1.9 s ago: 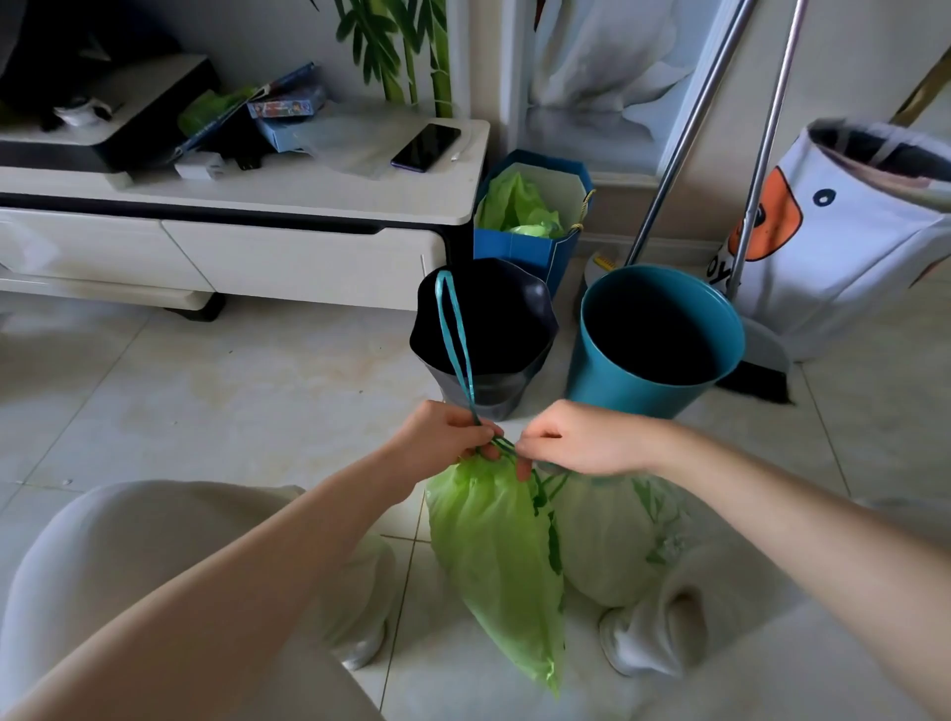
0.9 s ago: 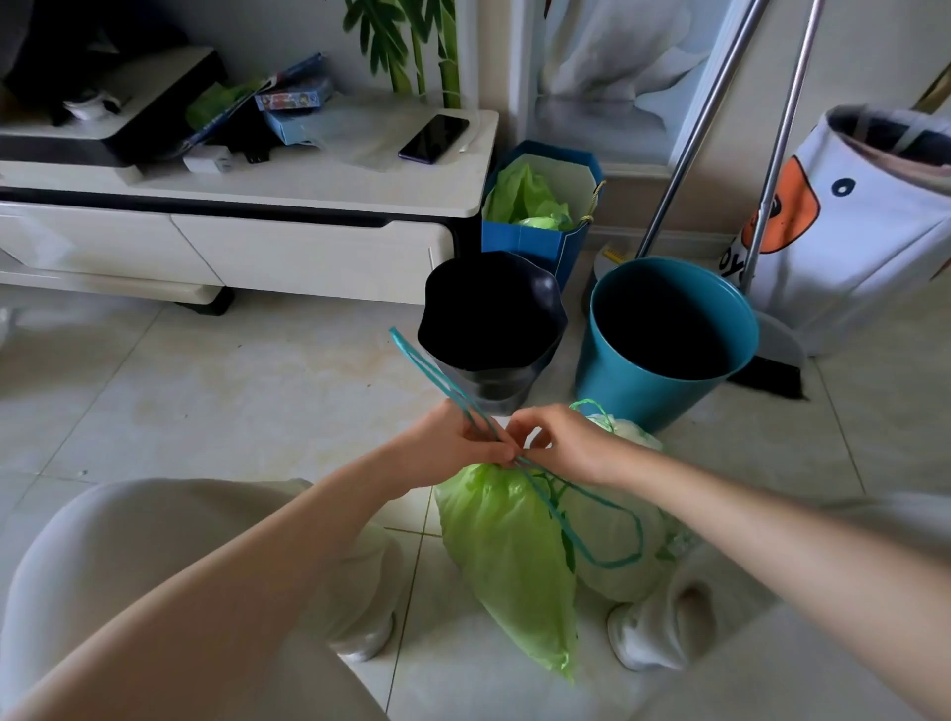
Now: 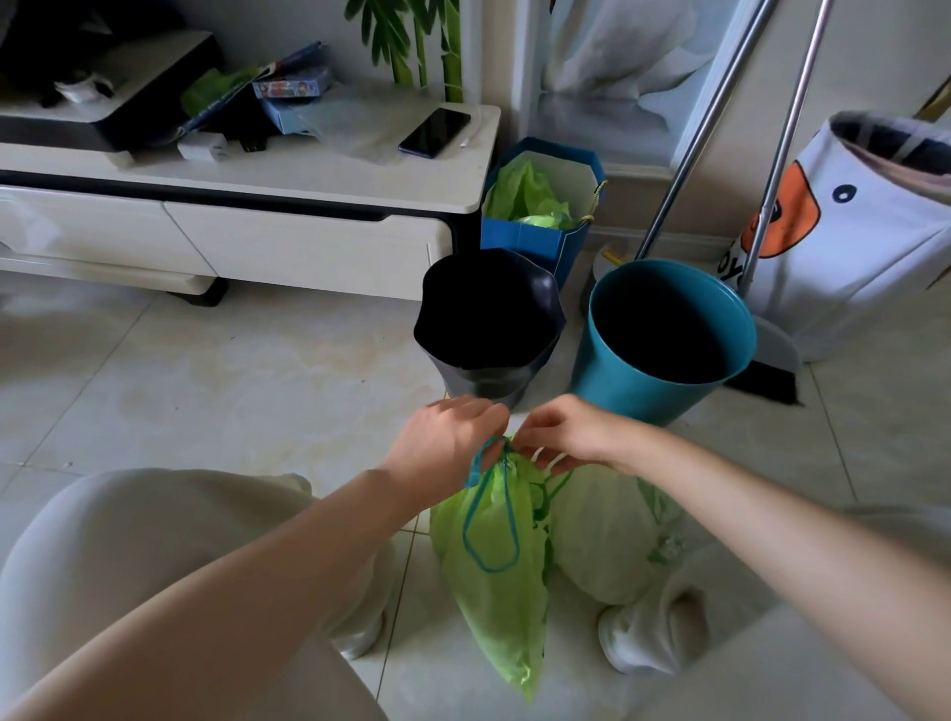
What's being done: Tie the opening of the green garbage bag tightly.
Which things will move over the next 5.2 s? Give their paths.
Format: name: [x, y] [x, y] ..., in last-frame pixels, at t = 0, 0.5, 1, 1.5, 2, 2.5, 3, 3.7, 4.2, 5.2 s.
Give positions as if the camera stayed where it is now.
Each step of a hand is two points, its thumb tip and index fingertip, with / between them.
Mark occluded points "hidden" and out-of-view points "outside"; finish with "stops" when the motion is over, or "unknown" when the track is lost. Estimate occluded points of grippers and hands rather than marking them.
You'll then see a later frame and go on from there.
green garbage bag: [495, 562] [494, 568] [489, 556] [484, 553] [494, 557] [491, 561] [504, 552] [496, 487] [485, 488] [485, 483]
white garbage bag: [609, 528] [609, 528] [609, 528] [609, 528] [609, 528] [609, 528] [609, 528] [609, 528] [609, 528] [609, 500]
left hand: [487, 440]/[485, 438] [492, 447]/[482, 442] [478, 433]/[467, 433] [479, 444]/[468, 443] [407, 460]/[412, 465] [378, 423]/[380, 423] [522, 327]/[537, 363] [479, 282]/[505, 282] [495, 299]/[516, 301] [486, 319]/[508, 309]
right hand: [509, 437]/[510, 447] [500, 432]/[500, 448] [510, 378]/[512, 408] [553, 321]/[578, 351] [560, 398]/[572, 410] [566, 363]/[571, 375] [547, 306]/[519, 328] [585, 395]/[574, 402] [583, 472]/[580, 464] [609, 403]/[630, 397]

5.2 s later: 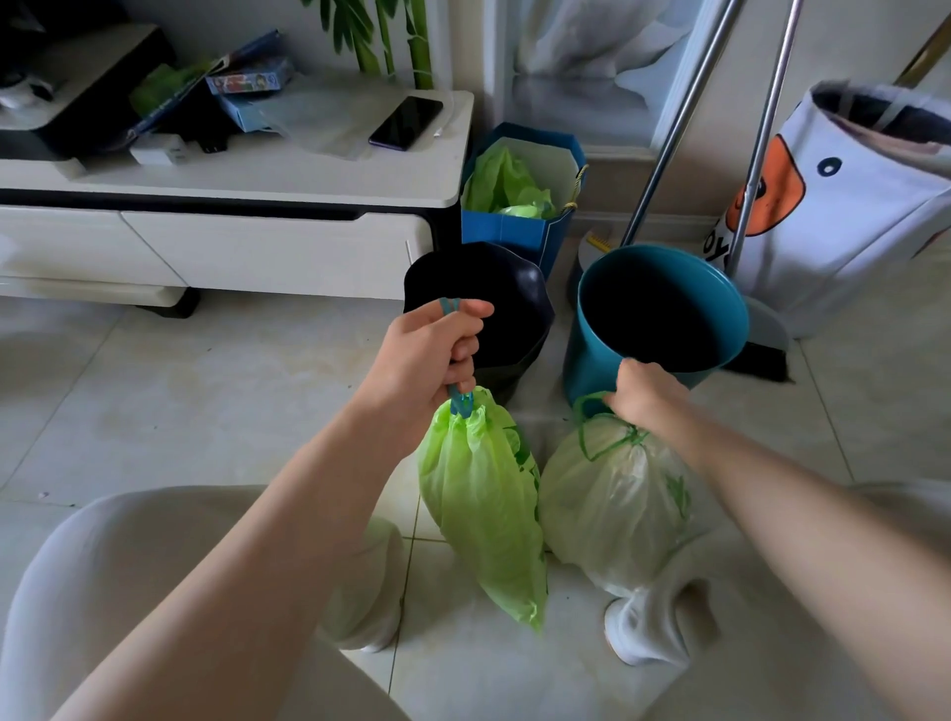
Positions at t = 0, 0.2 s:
right hand: [605, 397]/[626, 390] [603, 419]/[621, 418]

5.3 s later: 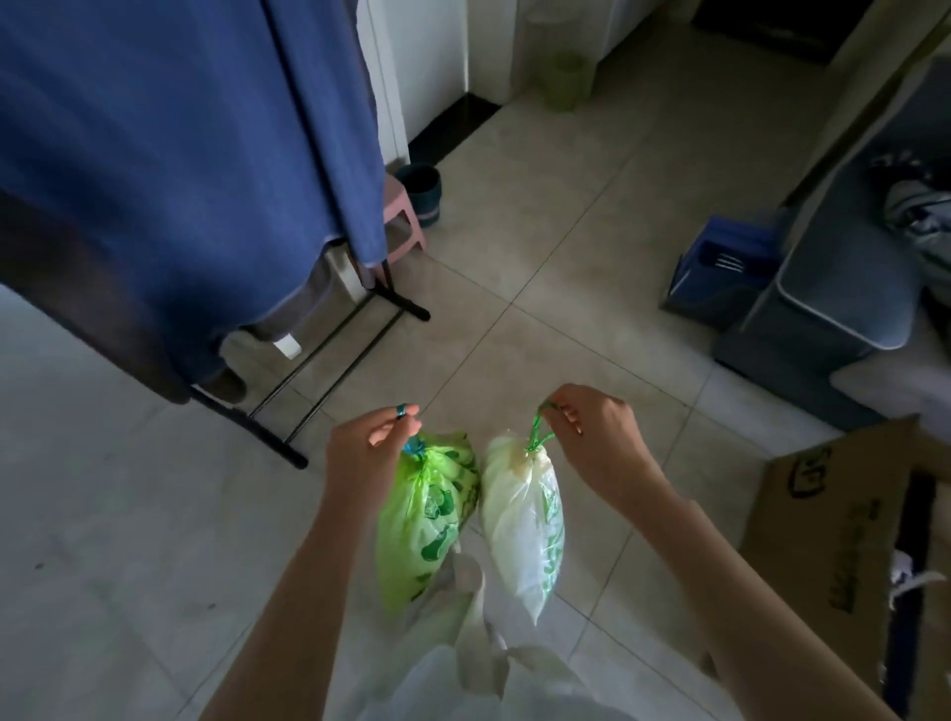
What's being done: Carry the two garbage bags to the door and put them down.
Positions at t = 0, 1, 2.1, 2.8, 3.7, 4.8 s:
green garbage bag: [423, 510] [565, 115] outside outside outside outside
white garbage bag: [523, 517] [620, 137] outside outside outside outside
left hand: [407, 424]/[416, 410] [566, 58]/[567, 72] outside outside outside outside
right hand: [549, 408]/[545, 416] [661, 87]/[659, 95] outside outside outside outside

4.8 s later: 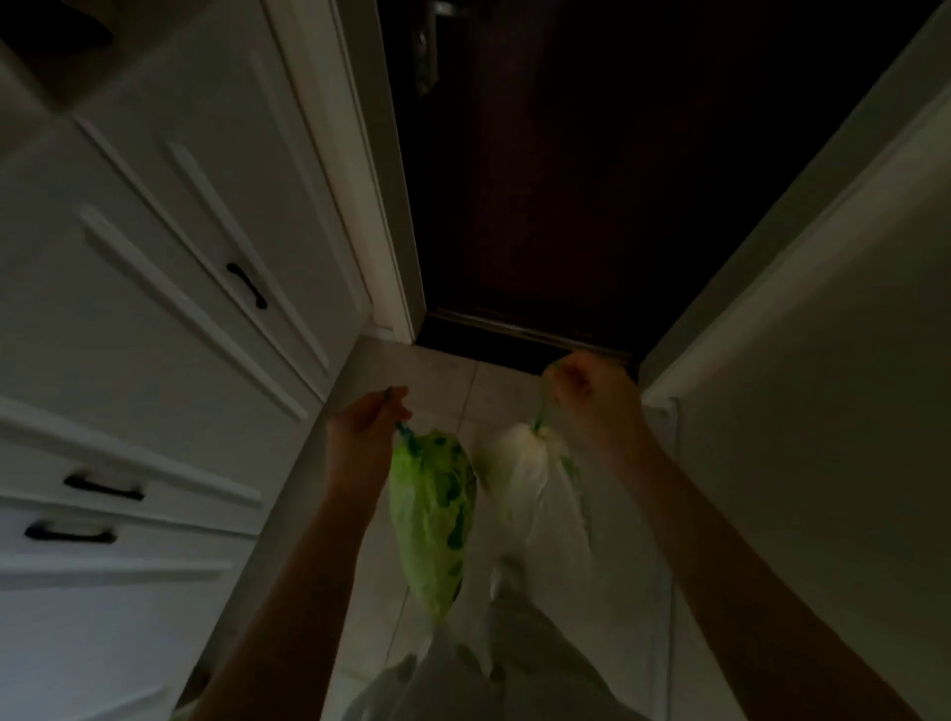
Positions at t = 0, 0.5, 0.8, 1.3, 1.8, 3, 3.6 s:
green garbage bag: [432, 513] [430, 319] [411, 276] [407, 243] [408, 268] [406, 313] [386, 286]
white garbage bag: [535, 495] [516, 304] [477, 245] [449, 211] [438, 234] [426, 292] [424, 271]
left hand: [393, 399]/[409, 398] [392, 255]/[405, 248] [382, 222]/[392, 223] [374, 221]/[373, 219] [373, 259]/[368, 262] [366, 293]/[366, 294] [361, 263]/[362, 264]
right hand: [553, 367]/[545, 374] [511, 218]/[508, 227] [472, 181]/[473, 191] [432, 171]/[432, 179] [409, 207]/[409, 213] [417, 239]/[419, 242] [417, 218]/[421, 222]

